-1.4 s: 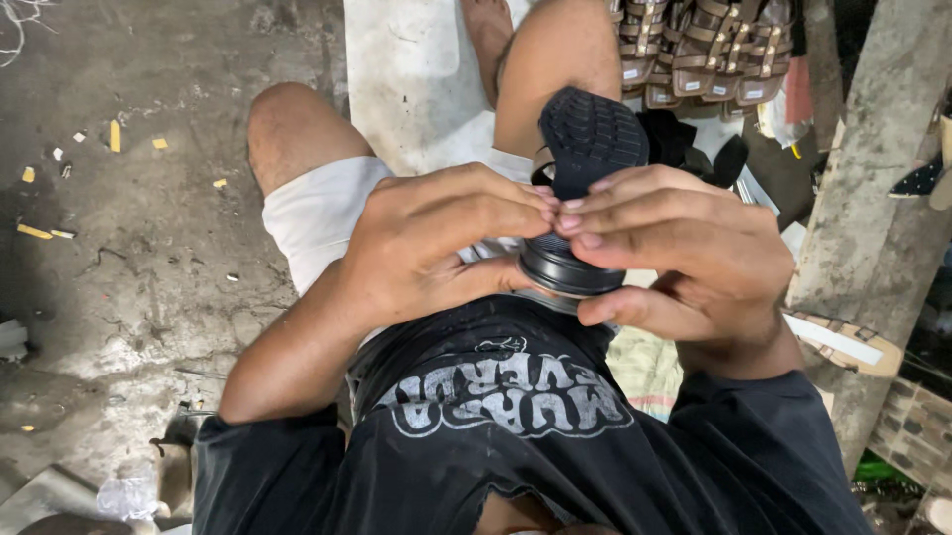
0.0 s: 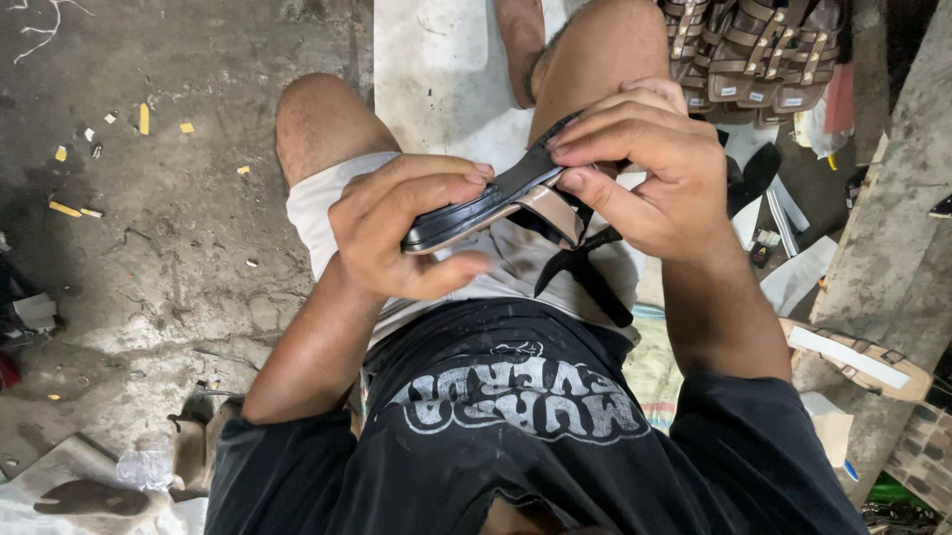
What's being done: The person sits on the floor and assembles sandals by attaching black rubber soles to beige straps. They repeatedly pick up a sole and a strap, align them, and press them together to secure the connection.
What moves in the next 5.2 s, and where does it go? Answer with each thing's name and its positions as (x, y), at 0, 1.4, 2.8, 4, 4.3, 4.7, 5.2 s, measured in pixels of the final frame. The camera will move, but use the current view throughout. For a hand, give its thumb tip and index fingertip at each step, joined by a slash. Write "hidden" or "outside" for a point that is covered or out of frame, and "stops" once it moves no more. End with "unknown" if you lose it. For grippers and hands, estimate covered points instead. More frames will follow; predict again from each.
beige strappy sandal with black sole: (513, 193) (479, 168) (444, 140) (500, 235) (505, 246) (511, 247) (509, 237)
black-handled hammer: (592, 279) (592, 279) (592, 279) (590, 307) (574, 317) (579, 306) (578, 278)
left hand: (479, 246)/(464, 180) (468, 181)/(476, 150) (434, 156)/(431, 134) (500, 308)/(492, 154) (504, 319)/(494, 170) (513, 320)/(502, 177) (505, 317)/(508, 185)
right hand: (556, 175)/(562, 155) (540, 200)/(530, 191) (515, 221)/(542, 166) (572, 316)/(572, 298) (546, 328)/(548, 314) (547, 327)/(545, 314) (542, 316)/(538, 301)

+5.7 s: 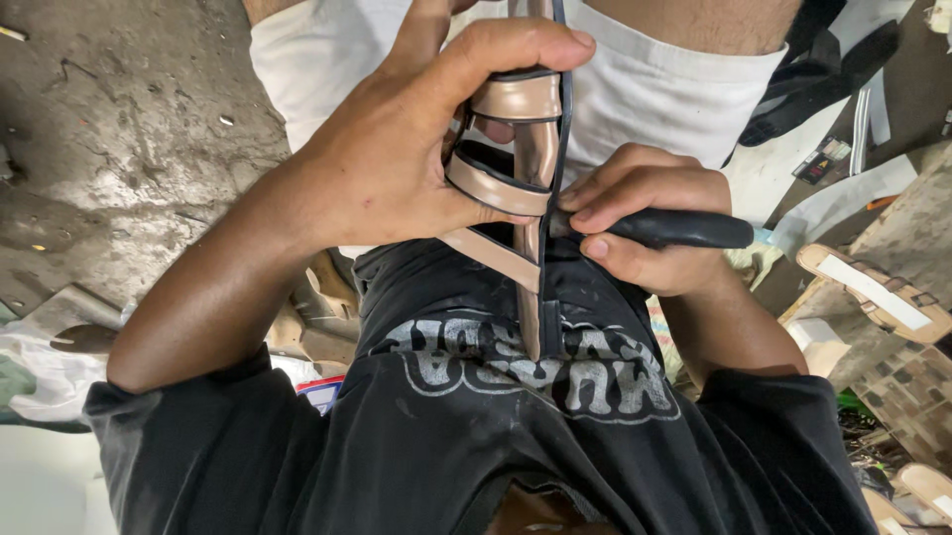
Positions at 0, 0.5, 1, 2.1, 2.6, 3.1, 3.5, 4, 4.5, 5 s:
beige strappy sandal with black sole: (528, 171) (526, 163) (525, 167) (591, 124) (607, 146) (626, 162) (608, 220) (535, 192) (493, 195) (517, 148)
black-handled hammer: (654, 227) (666, 226) (671, 237) (795, 168) (863, 240) (865, 262) outside (702, 275) (634, 276) (652, 253)
left hand: (530, 222)/(549, 69) (510, 244)/outside (526, 226)/outside (612, 151)/outside (606, 247)/(656, 123) (645, 228)/(692, 132) (665, 269)/(694, 203) (547, 276)/(612, 119) (527, 283)/(572, 226) (546, 201)/(474, 28)
right hand: (585, 241)/(585, 218) (588, 235)/(589, 214) (582, 231)/(584, 209) (676, 165)/(683, 129) (691, 261)/(685, 227) (714, 249)/(723, 214) (747, 281)/(759, 248) (611, 278)/(614, 260) (574, 287)/(574, 274) (564, 226)/(602, 188)

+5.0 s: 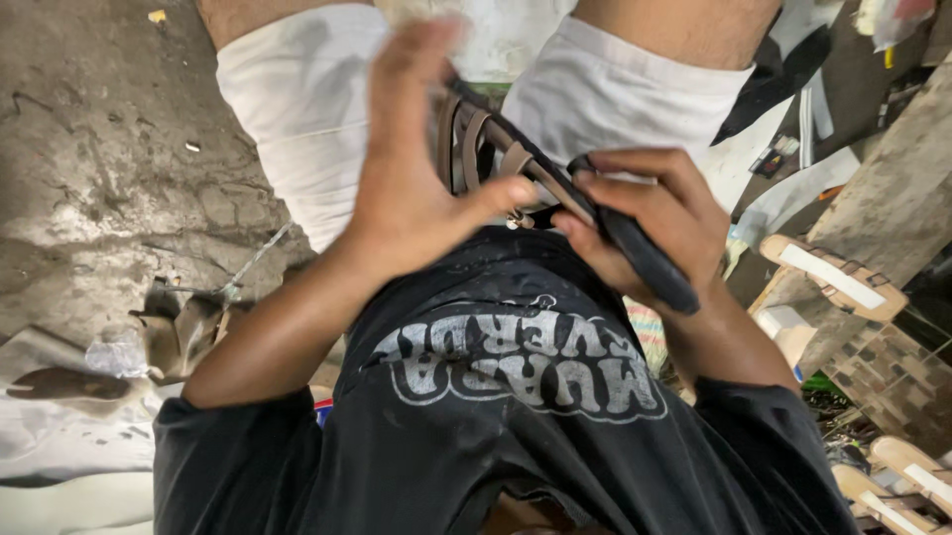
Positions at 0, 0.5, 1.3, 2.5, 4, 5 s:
beige strappy sandal with black sole: (503, 152) (498, 170) (520, 160) (531, 157) (554, 195) (548, 210)
black-handled hammer: (637, 245) (624, 271) (631, 279) (666, 249) (695, 234) (825, 223)
left hand: (532, 201)/(458, 38) (501, 267)/(484, 50) (519, 284)/(544, 99) (511, 240)/outside (535, 209)/(576, 48) (538, 224)/(565, 78)
right hand: (551, 225)/(585, 187) (574, 280)/(573, 261) (566, 288)/(569, 271) (611, 269)/(606, 246) (609, 250)/(612, 226) (729, 248)/(727, 224)

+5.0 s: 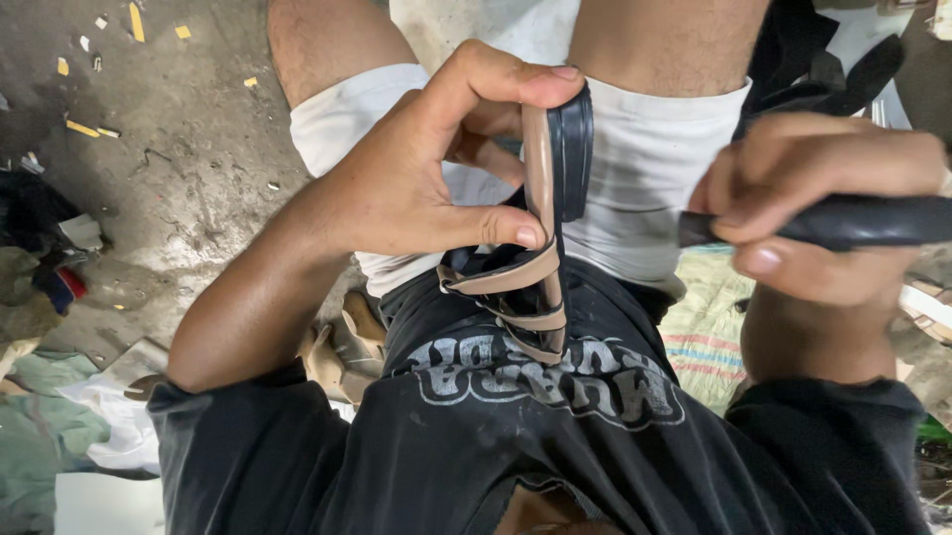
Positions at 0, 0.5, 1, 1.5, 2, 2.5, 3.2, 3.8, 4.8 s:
beige strappy sandal with black sole: (538, 223) (538, 213) (535, 186) (563, 220) (524, 174) (528, 192) (524, 191) (524, 177) (522, 204)
black-handled hammer: (826, 223) (808, 249) (679, 238) (710, 258) (659, 257) (650, 282) (664, 272) (609, 256) (652, 283)
left hand: (532, 236)/(543, 105) (528, 237)/(523, 78) (539, 227)/(502, 52) (551, 273)/(543, 116) (541, 268)/(537, 93) (538, 287)/(544, 130) (537, 298)/(542, 135) (541, 264)/(468, 71) (536, 290)/(543, 150)
right hand: (729, 253)/(725, 229) (724, 271)/(722, 246) (610, 250)/(607, 228) (608, 273)/(607, 244) (604, 277)/(599, 261) (589, 298)/(590, 280) (594, 277)/(585, 246) (616, 286)/(616, 229) (603, 312)/(592, 283)

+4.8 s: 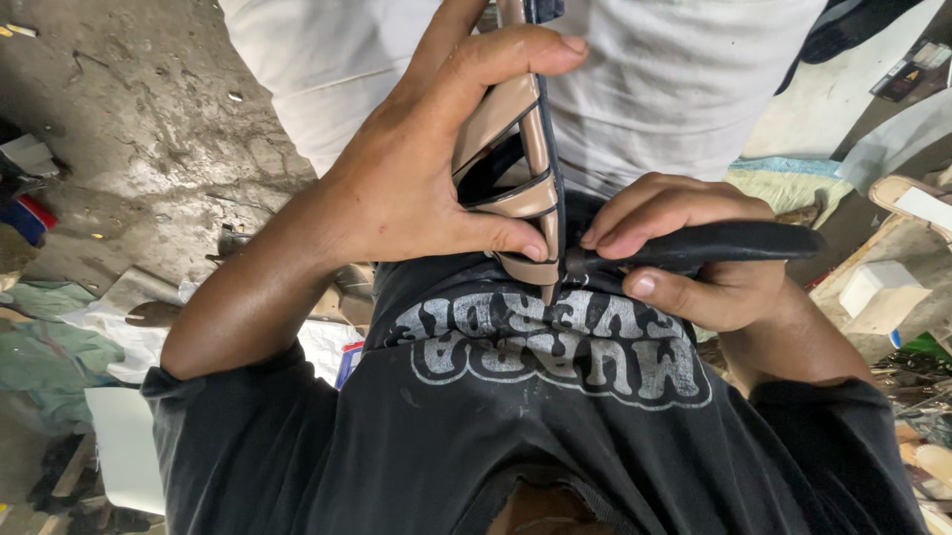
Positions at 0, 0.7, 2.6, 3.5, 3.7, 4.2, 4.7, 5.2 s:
beige strappy sandal with black sole: (524, 149) hidden outside outside outside stops
black-handled hammer: (692, 247) (596, 155) hidden hidden hidden outside (776, 50) (763, 195)
left hand: (543, 258)/(555, 73) (490, 205)/outside unknown
right hand: (626, 282)/(613, 247) (627, 194)/(616, 107) outside outside outside outside (778, 150)/(834, 113) outside

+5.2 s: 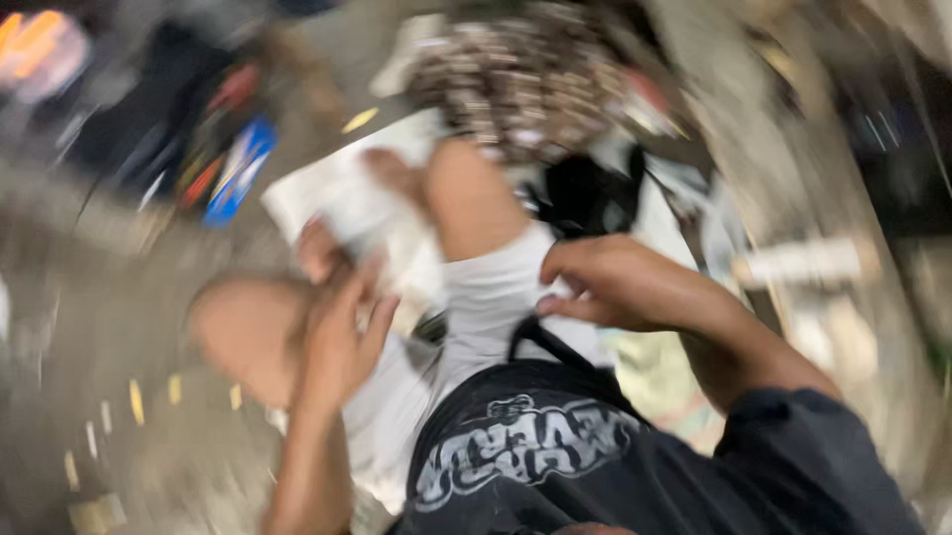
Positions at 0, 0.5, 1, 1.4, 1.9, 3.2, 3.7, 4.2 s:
black rubber sole: hidden (209, 226) (207, 211) (195, 211) (128, 146) (80, 220) (120, 196) (451, 311)
black rubber sole: hidden hidden hidden (202, 238) (188, 227) hidden (219, 181) hidden
left hand: (393, 297)/(378, 252) (178, 238)/(120, 214) (207, 261)/(147, 226) (163, 241)/(132, 244) (159, 224)/(76, 212) (115, 240)/(79, 265) (153, 216)/(109, 226) (410, 298)/(413, 291)
right hand: (552, 312)/(557, 285) (232, 190)/(200, 153) (252, 189)/(206, 165) (223, 215)/(220, 179) (182, 156)/(167, 101) unknown

